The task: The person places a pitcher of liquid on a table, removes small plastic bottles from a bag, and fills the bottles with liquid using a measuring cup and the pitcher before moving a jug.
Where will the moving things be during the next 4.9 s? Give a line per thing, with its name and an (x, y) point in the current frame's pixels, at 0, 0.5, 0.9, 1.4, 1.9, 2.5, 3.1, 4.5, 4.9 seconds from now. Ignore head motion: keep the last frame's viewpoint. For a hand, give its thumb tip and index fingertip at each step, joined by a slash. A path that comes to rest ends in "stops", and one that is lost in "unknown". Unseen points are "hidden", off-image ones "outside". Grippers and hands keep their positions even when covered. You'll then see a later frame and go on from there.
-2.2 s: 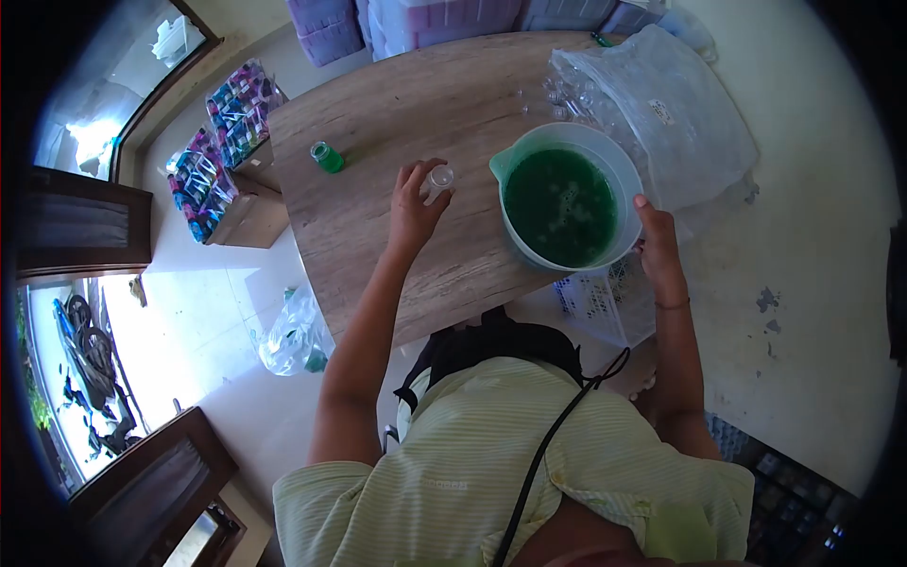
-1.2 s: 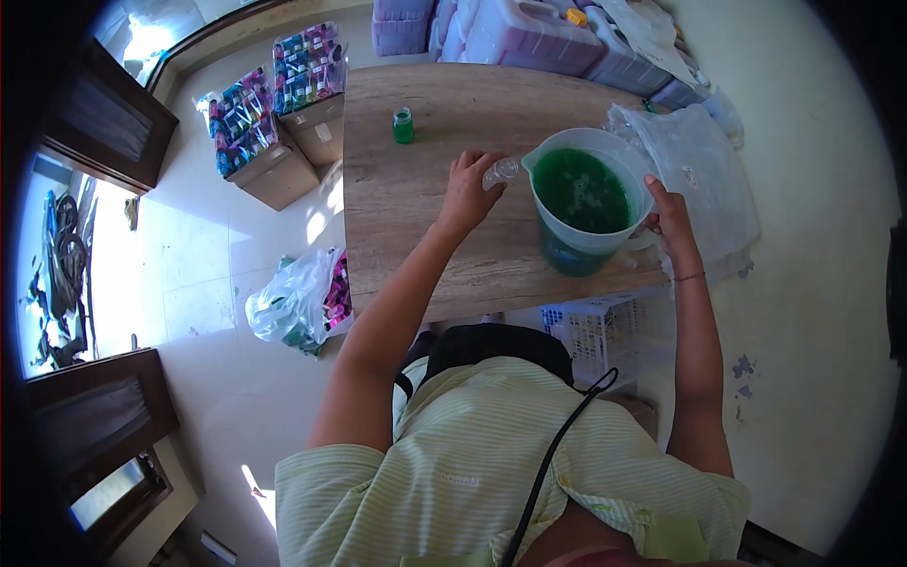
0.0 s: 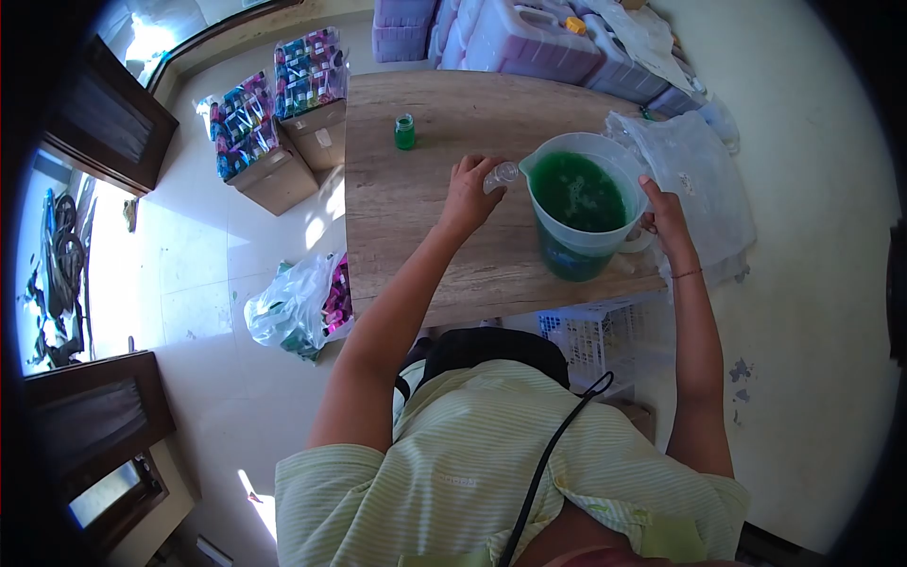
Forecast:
large plastic pitcher full of green liquid: (582, 206) (583, 205) (581, 202) (578, 203) (573, 202) (571, 202) (569, 204) stops
small clear plastic bottle: (500, 176) (501, 174) (500, 174) (499, 175) (493, 176) (492, 177) (488, 181) hidden (482, 182)
right hand: (644, 177)/(647, 212) (643, 175)/(647, 209) (642, 173)/(646, 207) (639, 170)/(645, 205) (632, 166)/(640, 201) (629, 166)/(638, 201) (627, 165)/(633, 199) (619, 160)/(627, 192) (619, 160)/(629, 194)

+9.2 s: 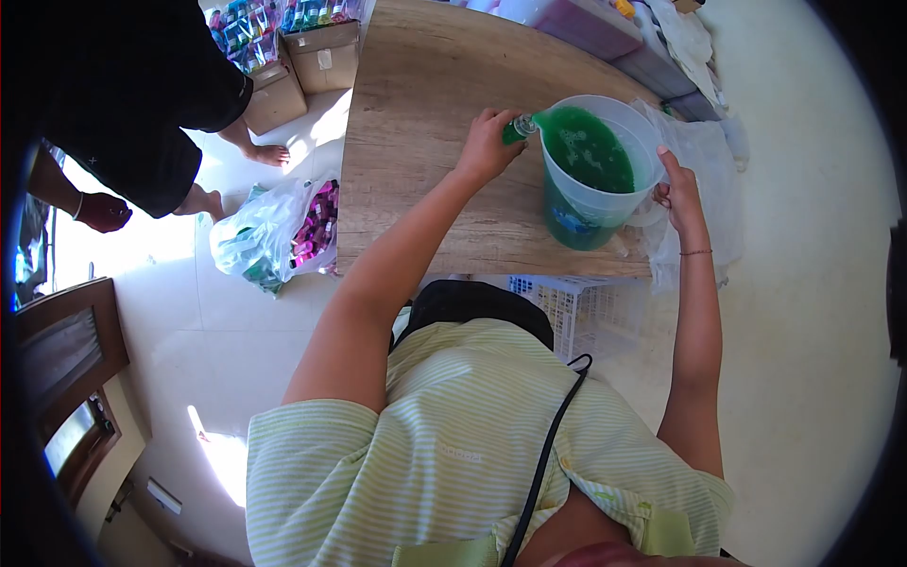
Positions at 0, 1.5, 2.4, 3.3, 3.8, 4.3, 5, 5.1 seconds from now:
small clear plastic bottle: (517, 129) (518, 130) (539, 119) (543, 78) (454, 68) stops
translucent measuring cup with blue markings: (735, 137) (735, 137) (735, 137) (735, 137) (735, 137) (730, 132) (779, 161) (786, 182)
left hand: (522, 144)/(520, 116) (522, 145)/(520, 117) (545, 134)/(545, 106) (551, 94)/(541, 66) (466, 72)/(442, 54) (448, 137)/(422, 120) (372, 273)/(348, 261) (363, 239)/(343, 221)
right hand: (662, 149)/(658, 179) (664, 150)/(659, 180) (674, 164)/(669, 193) (672, 207)/(644, 222) (733, 215)/(723, 214) (736, 148)/(739, 153) (797, 183)/(790, 184) (809, 202)/(803, 202)

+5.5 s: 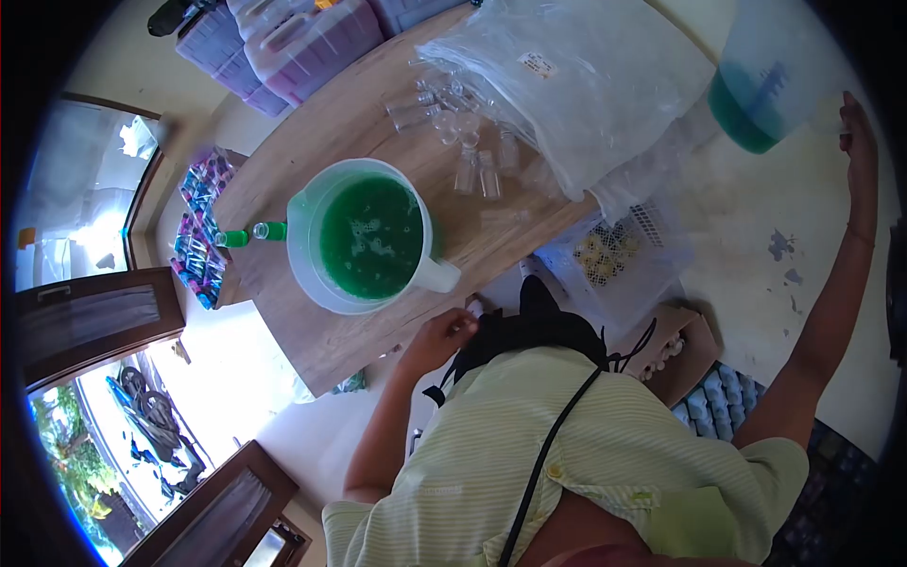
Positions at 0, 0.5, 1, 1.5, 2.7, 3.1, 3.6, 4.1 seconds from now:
translucent measuring cup with blue markings: (772, 78) (800, 252) (797, 284) (802, 315) (802, 309) (803, 311) (815, 315) (826, 319)
small clear plastic bottle: hidden hidden (622, 220) (676, 251) (685, 249) (686, 250) (701, 250) (713, 249)
left hand: (468, 328)/(468, 322) (474, 177)/(449, 167) (632, 236)/(619, 199) (671, 270)/(676, 234) (687, 267)/(691, 232) (688, 269)/(691, 234) (699, 271)/(704, 234) (709, 271)/(716, 235)

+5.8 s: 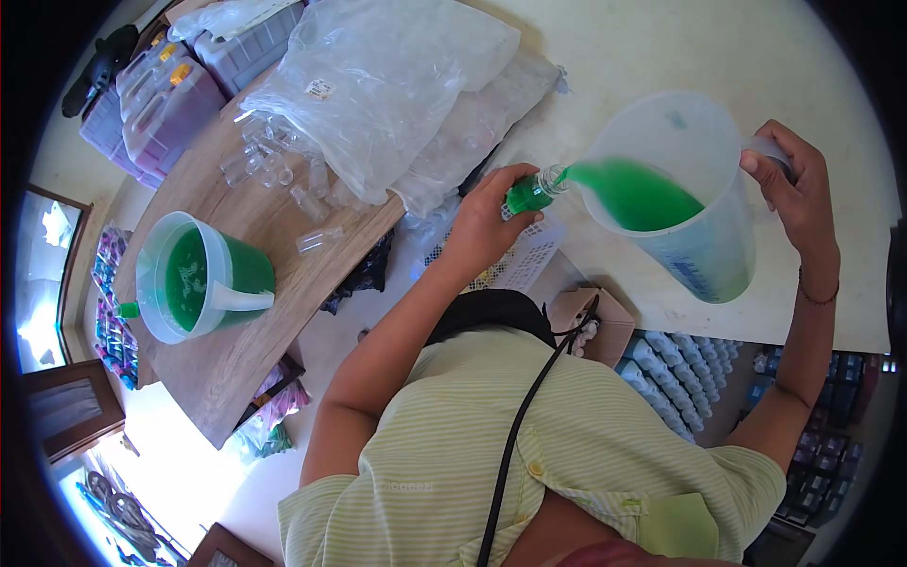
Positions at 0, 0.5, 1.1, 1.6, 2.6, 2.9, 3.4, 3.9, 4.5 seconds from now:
translucent measuring cup with blue markings: hidden (671, 184) (668, 181) (667, 183) (676, 179) (678, 174) (655, 102) outside outside
small clear plastic bottle: (533, 191) (531, 185) (527, 183) (527, 181) (537, 160) (543, 147) (532, 52) (321, 43) (265, 148)
left hand: (540, 218)/(533, 173) (534, 213)/(529, 167) (531, 211)/(523, 164) (531, 209)/(523, 162) (545, 191)/(530, 143) (553, 180)/(534, 130) (547, 82)/(519, 44) (340, 51)/(310, 39) (281, 146)/(253, 146)

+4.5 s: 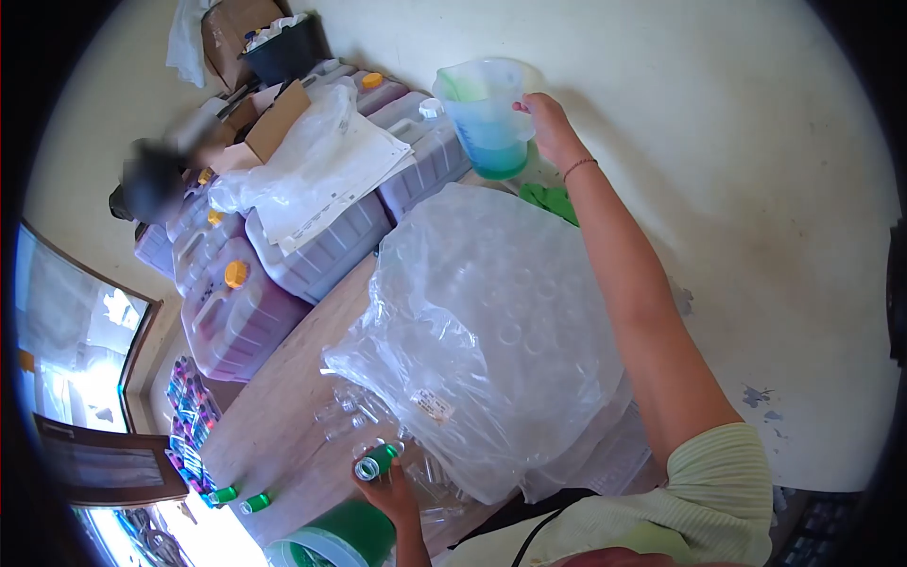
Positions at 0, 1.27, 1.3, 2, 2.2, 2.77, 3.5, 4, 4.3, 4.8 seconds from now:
translucent measuring cup with blue markings: (489, 118) (503, 157) (503, 157) (503, 157) (503, 157) hidden hidden hidden hidden hidden
small clear plastic bottle: (377, 462) (468, 487) (488, 495) (690, 559) outside outside outside (430, 561) (421, 548) (414, 514)
left hand: (395, 462)/(361, 456) (493, 502)/(461, 478) (513, 509)/(482, 482) outside/(698, 541) outside/(686, 563) outside outside (446, 566)/(419, 551) (436, 550)/(410, 540) (430, 516)/(401, 507)
right hand: (524, 95)/(515, 102) (738, 344)/(729, 328) (743, 361)/(735, 344) (738, 491)/(732, 480) (728, 501)/(724, 490) (673, 557)/(671, 546) outside outside outside outside

